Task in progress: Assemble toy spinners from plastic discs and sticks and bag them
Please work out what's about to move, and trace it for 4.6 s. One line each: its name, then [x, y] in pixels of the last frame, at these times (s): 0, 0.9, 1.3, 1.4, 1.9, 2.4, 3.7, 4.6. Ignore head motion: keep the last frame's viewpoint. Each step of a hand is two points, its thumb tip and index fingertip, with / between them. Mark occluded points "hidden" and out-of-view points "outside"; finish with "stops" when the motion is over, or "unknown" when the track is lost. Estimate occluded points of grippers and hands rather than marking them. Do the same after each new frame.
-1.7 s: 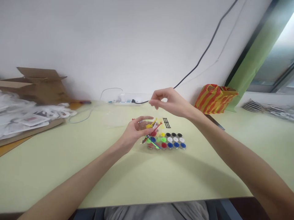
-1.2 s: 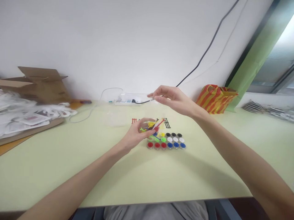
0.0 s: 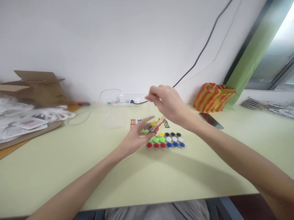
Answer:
clear plastic bag of colorful spinners: [154, 125] [153, 131] [153, 131] [154, 131] [156, 131] [195, 117] hidden [197, 122]
left hand: [157, 133]/[156, 117] [154, 130]/[156, 117] [156, 130]/[154, 113] [155, 130]/[152, 113] [154, 127]/[152, 116] [145, 122]/[143, 114] [137, 118]/[139, 113] [119, 121]/[116, 118]
right hand: [147, 95]/[152, 103] [144, 110]/[147, 112] [156, 112]/[154, 108] [160, 113]/[158, 102] [152, 127]/[151, 122] [191, 109]/[194, 114] [185, 113]/[181, 105] [178, 121]/[175, 113]

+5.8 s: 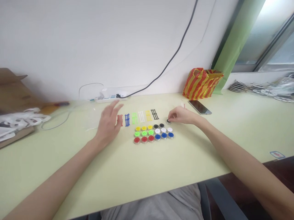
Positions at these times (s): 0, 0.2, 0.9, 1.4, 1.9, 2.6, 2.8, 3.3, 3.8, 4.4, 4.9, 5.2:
black plastic disc: [169, 120] [159, 113] [143, 125] [139, 125] [139, 125] [135, 119] [134, 119] [136, 120] [140, 121] [143, 124] stops
black plastic stick: [157, 114] [157, 114] [157, 114] [157, 114] [157, 114] [163, 117] [163, 117] [161, 110] [137, 121] [140, 125] stops
left hand: [122, 117]/[125, 106] [140, 125]/[142, 112] [144, 129]/[144, 126] [139, 128]/[141, 126] [138, 127]/[141, 122] [136, 123]/[137, 119] [137, 123]/[136, 118] [138, 123]/[136, 122] [141, 126]/[142, 122] [143, 130]/[142, 128] stops
right hand: [170, 120]/[170, 122] [159, 115]/[160, 116] [148, 122]/[146, 121] [161, 118]/[156, 111] [160, 117]/[156, 114] [166, 117]/[165, 117] [167, 117]/[166, 118] [164, 113]/[163, 113] [139, 124]/[143, 122] [144, 126]/[146, 125] [144, 128]/[145, 127] [144, 130]/[144, 128]

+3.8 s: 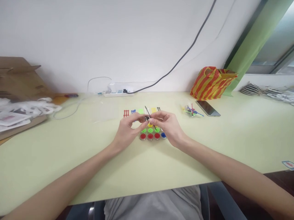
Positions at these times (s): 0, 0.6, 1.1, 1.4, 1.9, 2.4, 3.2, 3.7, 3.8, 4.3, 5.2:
black plastic disc: [147, 118] [151, 122] [150, 123] [150, 123] [173, 105] [172, 105] [174, 104] [174, 104] [174, 104] [174, 104] hidden
black plastic stick: [151, 118] [155, 124] [156, 127] [155, 125] [174, 105] [172, 105] [173, 104] [174, 104] [174, 105] [174, 104] hidden
left hand: [148, 123]/[149, 119] [150, 127]/[149, 124] [151, 127]/[150, 126] [150, 128]/[150, 125] [142, 119]/[146, 109] [140, 119]/[145, 109] [137, 119]/[143, 108] stops
right hand: [147, 120]/[151, 119] [152, 123]/[154, 122] [153, 125]/[153, 124] [152, 127]/[152, 125] [176, 106]/[173, 105] [176, 106]/[172, 107] [174, 103]/[174, 102] [177, 104]/[171, 103] [178, 105]/[171, 104] [175, 103]/[173, 104] [162, 109]/[159, 109]

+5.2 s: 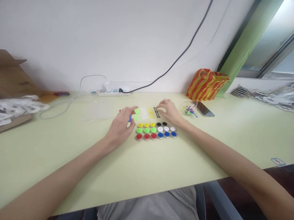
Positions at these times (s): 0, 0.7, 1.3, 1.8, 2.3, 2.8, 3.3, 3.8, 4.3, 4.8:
yellow plastic stick: [153, 112] [153, 112] [155, 109] [151, 124] [150, 118] [163, 102] [157, 107] [158, 108] [157, 109] [142, 122]
yellow plastic disc: [140, 125] [140, 125] [140, 125] [140, 125] [140, 125] [140, 125] [140, 125] [137, 124] [135, 117] [142, 120]
left hand: [132, 120]/[138, 109] [133, 120]/[139, 109] [134, 118]/[137, 108] [153, 127]/[154, 125] [150, 123]/[149, 129] [140, 124]/[141, 124] [140, 124]/[142, 126] [140, 126]/[139, 125] [138, 119]/[136, 118] [149, 124]/[145, 119]
right hand: [159, 109]/[156, 110] [152, 112]/[152, 112] [153, 107]/[153, 108] [149, 117]/[147, 121] [144, 117]/[144, 121] [162, 103]/[163, 111] [158, 107]/[157, 111] [157, 110]/[156, 110] [155, 112]/[159, 115] [143, 122]/[145, 127]

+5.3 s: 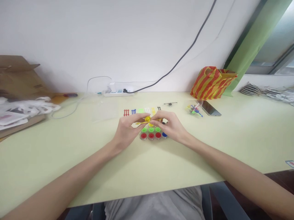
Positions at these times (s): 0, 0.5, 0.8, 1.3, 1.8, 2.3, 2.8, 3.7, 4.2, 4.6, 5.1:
yellow plastic stick: [148, 122] [149, 121] [149, 121] [150, 122] [146, 120] [175, 105] [172, 106] hidden hidden hidden [172, 107]
yellow plastic disc: [147, 119] [149, 121] [150, 119] [149, 121] [147, 119] [176, 106] [172, 106] hidden hidden hidden [172, 108]
green plastic disc: [144, 129] [144, 129] [144, 129] [144, 129] [144, 129] [144, 129] [144, 129] [144, 129] [141, 126] [139, 126] [139, 126]
left hand: [149, 122]/[151, 117] [149, 125]/[154, 120] [148, 122]/[152, 112] [147, 124]/[150, 117] [149, 120]/[146, 111] [138, 117]/[140, 109] [138, 119]/[141, 109] [145, 126]/[145, 129] [144, 127]/[142, 128] [143, 128]/[142, 129] [142, 127]/[142, 129]
right hand: [149, 120]/[150, 125] [150, 121]/[153, 120] [151, 121]/[150, 118] [152, 123]/[151, 122] [151, 118]/[149, 120] [176, 106]/[174, 107] [173, 105]/[170, 106] [164, 108]/[161, 109] [165, 111]/[161, 112] [165, 111]/[160, 111] [145, 111]/[144, 113]

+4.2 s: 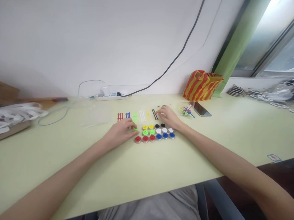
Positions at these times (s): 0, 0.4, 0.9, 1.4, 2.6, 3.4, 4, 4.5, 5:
green plastic disc: [136, 130] [133, 130] [133, 130] [133, 128] [133, 120] [142, 127] [142, 129] [138, 128] [141, 130]
green plastic stick: [137, 116] [137, 116] [137, 116] [137, 117] [170, 104] [140, 124] [139, 126] [137, 128] [140, 129]
left hand: [139, 131]/[136, 131] [137, 131]/[137, 133] [136, 131]/[136, 133] [135, 129]/[136, 129] [138, 122]/[133, 119] [150, 133]/[149, 125] [151, 134]/[147, 136] [148, 133]/[145, 134] [150, 136]/[146, 137]
right hand: [159, 114]/[155, 115] [159, 114]/[155, 114] [140, 115]/[139, 117] [139, 113]/[138, 116] [172, 104]/[175, 106] [149, 122]/[144, 126] [148, 126]/[144, 129] [146, 132]/[141, 129] [145, 132]/[142, 131]

